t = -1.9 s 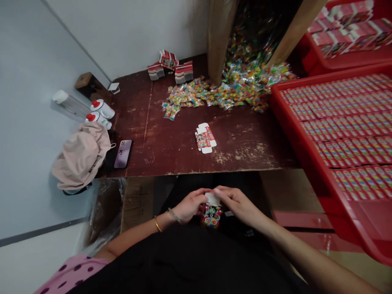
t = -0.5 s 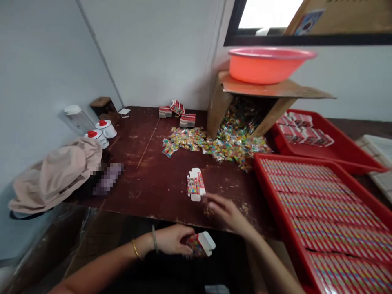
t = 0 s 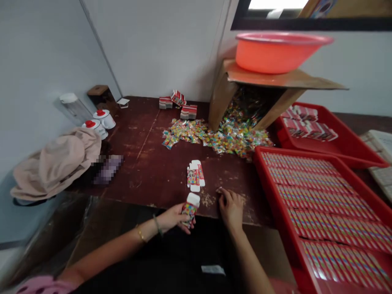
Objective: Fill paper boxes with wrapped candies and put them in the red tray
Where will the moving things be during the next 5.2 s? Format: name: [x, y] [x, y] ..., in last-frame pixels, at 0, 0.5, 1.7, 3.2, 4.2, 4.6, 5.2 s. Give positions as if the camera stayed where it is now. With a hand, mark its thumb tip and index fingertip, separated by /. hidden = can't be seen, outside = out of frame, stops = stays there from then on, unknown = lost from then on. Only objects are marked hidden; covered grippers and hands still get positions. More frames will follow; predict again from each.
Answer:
colorful paper candy box: [189, 212] [197, 221] [197, 224] hidden hidden hidden hidden
colorful paper candy box: [194, 177] [194, 177] [194, 177] [194, 178] [179, 206] [183, 214] [192, 227]
wrapped candy: [219, 191] [203, 214] hidden hidden hidden hidden hidden
left hand: [194, 219]/[194, 212] [205, 228]/[203, 220] [203, 233]/[205, 222] [201, 233]/[206, 226] [182, 207]/[185, 203] [192, 227]/[190, 219] [193, 217]/[189, 204]
right hand: [222, 197]/[221, 191] [205, 212]/[207, 213] [206, 219]/[200, 215] [200, 191]/[198, 179] [179, 222]/[171, 214] [183, 216]/[184, 216] [197, 221]/[205, 209]

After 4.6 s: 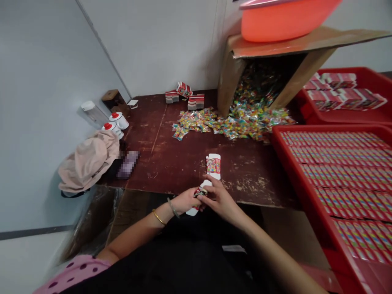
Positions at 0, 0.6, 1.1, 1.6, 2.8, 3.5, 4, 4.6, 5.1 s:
colorful paper candy box: [199, 197] [209, 208] [207, 238] [203, 240] [209, 207] [203, 195] [196, 195] [209, 207] [215, 213]
wrapped candy: hidden hidden hidden hidden hidden [248, 148] [236, 184] hidden hidden
left hand: [208, 207]/[207, 200] [209, 198]/[204, 187] [207, 223]/[210, 223] [204, 237]/[210, 227] [209, 218]/[209, 213] [209, 200]/[208, 196] [199, 192]/[202, 195] [218, 210]/[215, 209] [217, 200]/[221, 212]
right hand: [199, 197]/[200, 198] [213, 202]/[220, 191] [216, 223]/[213, 228] [204, 234]/[200, 227] [215, 195]/[209, 193] [237, 163]/[242, 155] [227, 204]/[232, 187] [217, 200]/[212, 197] [224, 209]/[220, 202]

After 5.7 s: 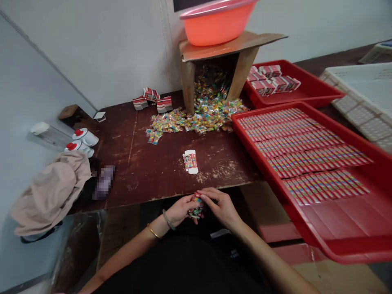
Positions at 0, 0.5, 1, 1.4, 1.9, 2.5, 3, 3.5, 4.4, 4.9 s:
colorful paper candy box: [196, 207] [193, 186] [163, 173] [160, 176] stops
colorful paper candy box: [190, 161] [190, 161] [190, 162] [178, 186] [190, 205] [194, 215] [190, 233] [187, 233] [200, 197] [189, 194]
left hand: [200, 205]/[204, 200] [200, 201]/[199, 178] [164, 178]/[160, 168] [186, 184]/[190, 181] [198, 216]/[198, 212] [194, 209]/[192, 202] [191, 222]/[191, 213] [187, 235]/[195, 225] [202, 208]/[206, 200] [193, 192]/[195, 193]
right hand: [202, 197]/[196, 193] [191, 186]/[192, 174] [192, 171]/[190, 168] [184, 201]/[178, 198] [189, 202]/[190, 205] [199, 206]/[201, 204] [189, 225]/[187, 221] [186, 225]/[182, 227] [203, 134]/[202, 131] [214, 174]/[211, 167]

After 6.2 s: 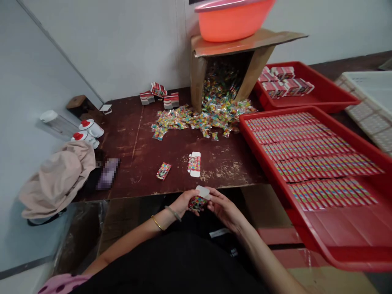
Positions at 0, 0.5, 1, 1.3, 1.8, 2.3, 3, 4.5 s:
colorful paper candy box: [198, 201] [201, 196] [190, 199] [190, 195] [169, 175] [164, 173] stops
colorful paper candy box: [194, 164] [194, 164] [194, 164] [194, 164] [194, 164] [194, 164] [201, 176] [213, 200]
left hand: [199, 190]/[205, 196] [200, 196]/[204, 195] [196, 198]/[200, 193] [195, 201]/[197, 186] [162, 177]/[165, 172] [165, 188]/[157, 170] [198, 194]/[202, 202] [224, 214]/[220, 216]
right hand: [209, 196]/[205, 190] [202, 195]/[196, 192] [199, 193]/[192, 187] [191, 188]/[188, 180] [169, 167]/[168, 166] [169, 170]/[168, 161] [208, 190]/[203, 185] [217, 202]/[215, 200]

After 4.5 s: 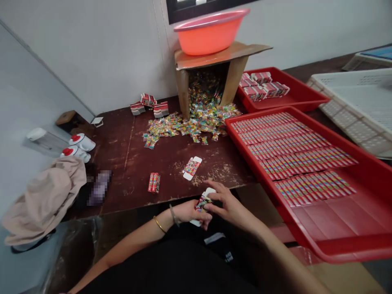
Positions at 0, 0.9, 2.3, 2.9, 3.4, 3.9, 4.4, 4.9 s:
colorful paper candy box: [203, 205] [196, 218] [191, 245] [188, 220] [194, 198] [180, 202] [195, 207] [186, 208]
left hand: [212, 218]/[210, 221] [194, 210]/[188, 199] [189, 251]/[200, 240] [189, 218]/[192, 205] [190, 198]/[187, 191] [182, 205]/[184, 201] [199, 219]/[201, 204] [185, 194]/[195, 204]
right hand: [206, 207]/[205, 205] [201, 211]/[203, 205] [189, 228]/[185, 229] [190, 220]/[189, 206] [199, 169]/[198, 169] [203, 175]/[206, 163] [201, 194]/[202, 191] [198, 198]/[194, 194]

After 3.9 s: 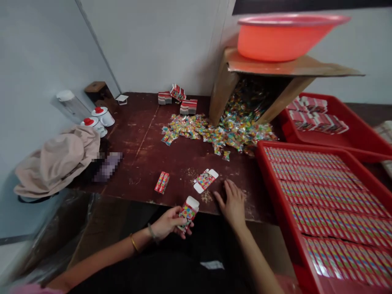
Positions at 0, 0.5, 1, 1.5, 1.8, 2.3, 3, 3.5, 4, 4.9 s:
colorful paper candy box: [187, 216] [203, 227] [194, 226] [187, 226] [183, 228] [171, 186] stops
colorful paper candy box: [205, 180] [205, 180] [205, 180] [205, 180] [205, 180] [205, 180] [194, 221] [195, 229] [196, 239] [194, 256]
left hand: [189, 220]/[190, 214] [205, 244]/[208, 225] [196, 210]/[202, 223] [193, 217]/[199, 223] [189, 225]/[193, 221] [161, 195]/[162, 180] [198, 220]/[204, 220] [205, 251]/[204, 244] [203, 234]/[198, 218] [194, 252]/[192, 249]
right hand: [217, 193]/[224, 181] [216, 218]/[215, 214] [211, 222]/[206, 214] [196, 219]/[190, 216] [193, 221]/[187, 211] [175, 178]/[174, 173] [202, 243]/[192, 234] [200, 237]/[199, 235] [205, 236]/[211, 225] [202, 251]/[201, 248]

